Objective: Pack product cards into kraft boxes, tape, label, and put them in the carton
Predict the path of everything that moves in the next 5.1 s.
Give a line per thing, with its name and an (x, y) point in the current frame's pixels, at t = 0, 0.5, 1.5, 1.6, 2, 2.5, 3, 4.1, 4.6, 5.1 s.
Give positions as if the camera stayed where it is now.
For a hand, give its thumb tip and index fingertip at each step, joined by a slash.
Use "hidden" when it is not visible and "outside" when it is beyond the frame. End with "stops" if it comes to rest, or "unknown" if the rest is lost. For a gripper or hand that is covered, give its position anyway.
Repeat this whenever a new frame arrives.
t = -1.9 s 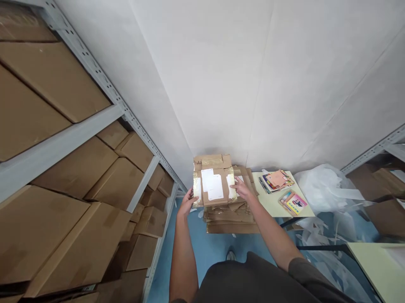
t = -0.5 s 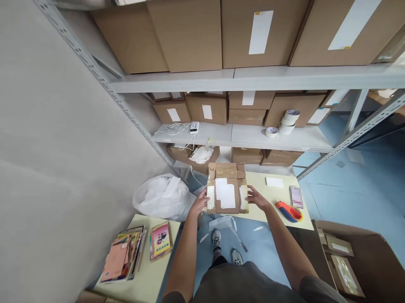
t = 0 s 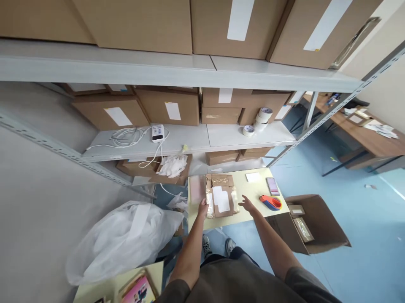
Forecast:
small kraft box: (221, 195) (227, 195) (236, 193) (236, 194) (236, 195) (235, 193) (231, 193) (231, 195) (232, 198) (233, 194)
left hand: (212, 204)/(210, 197) (223, 200)/(220, 199) (231, 195)/(225, 185) (232, 197)/(224, 187) (233, 202)/(226, 192) (231, 206)/(222, 185) (224, 204)/(224, 197) (223, 196)/(220, 182) (224, 198)/(223, 197) (228, 194)/(219, 187)
right hand: (237, 204)/(238, 196) (232, 222)/(229, 204) (255, 192)/(250, 183) (254, 188)/(248, 183) (255, 189)/(250, 185) (251, 190)/(248, 188) (246, 198)/(242, 193) (242, 201)/(241, 195) (241, 200)/(244, 194) (269, 195)/(269, 185)

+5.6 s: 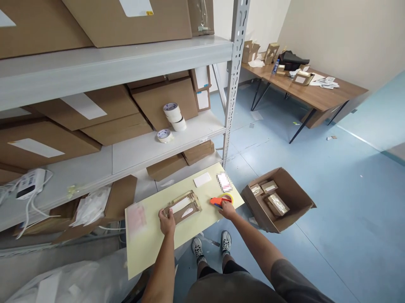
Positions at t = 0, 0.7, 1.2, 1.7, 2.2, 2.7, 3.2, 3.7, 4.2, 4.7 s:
small kraft box: (182, 209) (183, 205) (181, 208) (183, 210) (183, 210) (183, 210) (185, 207) (188, 205) stops
orange and blue tape dispenser: (221, 201) (183, 208) (180, 208) (180, 209) (197, 204) (198, 202) (200, 200) (199, 200) (207, 198) (223, 194)
left hand: (170, 209)/(163, 209) (170, 209)/(165, 206) (164, 208)/(161, 203) (161, 204)/(164, 204) (145, 215)/(148, 215) unknown
right hand: (219, 210)/(218, 204) (183, 217)/(186, 206) (176, 216)/(182, 209) (176, 216)/(181, 209) (192, 209)/(201, 205) (194, 207)/(202, 203) (194, 206)/(202, 201) (190, 205)/(202, 200) (199, 204)/(209, 198) (216, 198)/(224, 194)

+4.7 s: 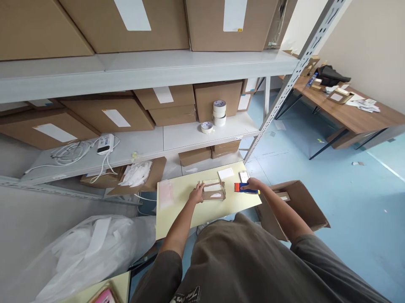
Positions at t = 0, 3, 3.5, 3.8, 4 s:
small kraft box: (213, 191) (200, 191) (199, 193) (201, 187) (204, 188)
orange and blue tape dispenser: (246, 188) (243, 199) stops
left hand: (201, 203)/(205, 185) (192, 197)/(185, 190) unknown
right hand: (240, 190)/(246, 188) (212, 187)/(211, 187) (207, 191)/(209, 192) (212, 196)/(214, 186) (216, 203)/(217, 189)

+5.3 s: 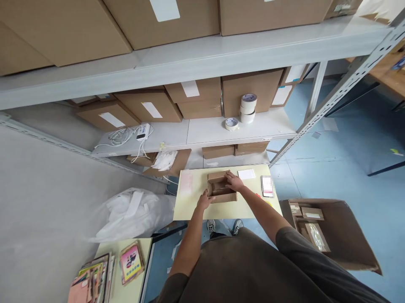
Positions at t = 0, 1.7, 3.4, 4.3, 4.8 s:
small kraft box: (221, 187) (221, 188) (221, 188) (221, 187) (206, 185)
pink wrapped product card pack: (186, 183) (189, 186) (220, 185) stops
left hand: (216, 197)/(207, 188) (178, 188)/(179, 186) (224, 192)/(223, 195) (210, 201)/(210, 192) (198, 195)/(198, 191)

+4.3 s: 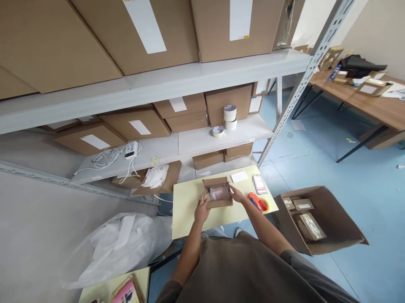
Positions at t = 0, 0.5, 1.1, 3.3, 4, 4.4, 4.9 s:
small kraft box: (218, 193) (204, 193) (206, 194) (220, 195) stops
orange and blue tape dispenser: (258, 202) (258, 202) (258, 202) (227, 192) (220, 196) (224, 194) (236, 194)
left hand: (210, 208)/(209, 199) (197, 205)/(196, 201) (195, 192)/(194, 181) (214, 197)/(213, 188) (213, 187)/(215, 187) (205, 187)/(207, 187) (201, 191)/(204, 194)
right hand: (230, 193)/(228, 184) (214, 195)/(214, 192) (218, 200)/(221, 195) (228, 197)/(229, 193) (220, 198)/(224, 197) (224, 195)/(231, 195) (232, 196)/(239, 195)

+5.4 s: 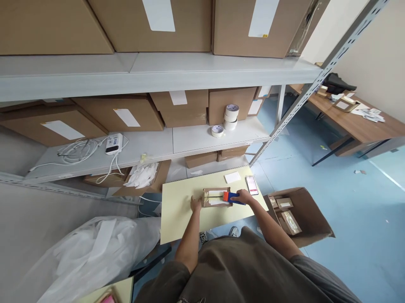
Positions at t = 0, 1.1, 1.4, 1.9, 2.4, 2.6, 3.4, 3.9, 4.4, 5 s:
small kraft box: (216, 197) (221, 197) (219, 197) (200, 197) (199, 194) (211, 196) (206, 195) (204, 196) (217, 196) (200, 193)
orange and blue tape dispenser: (233, 198) (258, 194) (254, 195) (213, 194) (210, 193) (224, 196) (218, 197) (209, 196) (245, 198) (210, 190)
right hand: (231, 200)/(237, 199) (254, 195)/(261, 195) (250, 196)/(256, 195) (210, 196)/(219, 195) (207, 195)/(216, 192) (221, 196)/(230, 196) (217, 197)/(225, 198) (207, 196)/(213, 192) (241, 198)/(249, 198) (208, 192)/(217, 190)

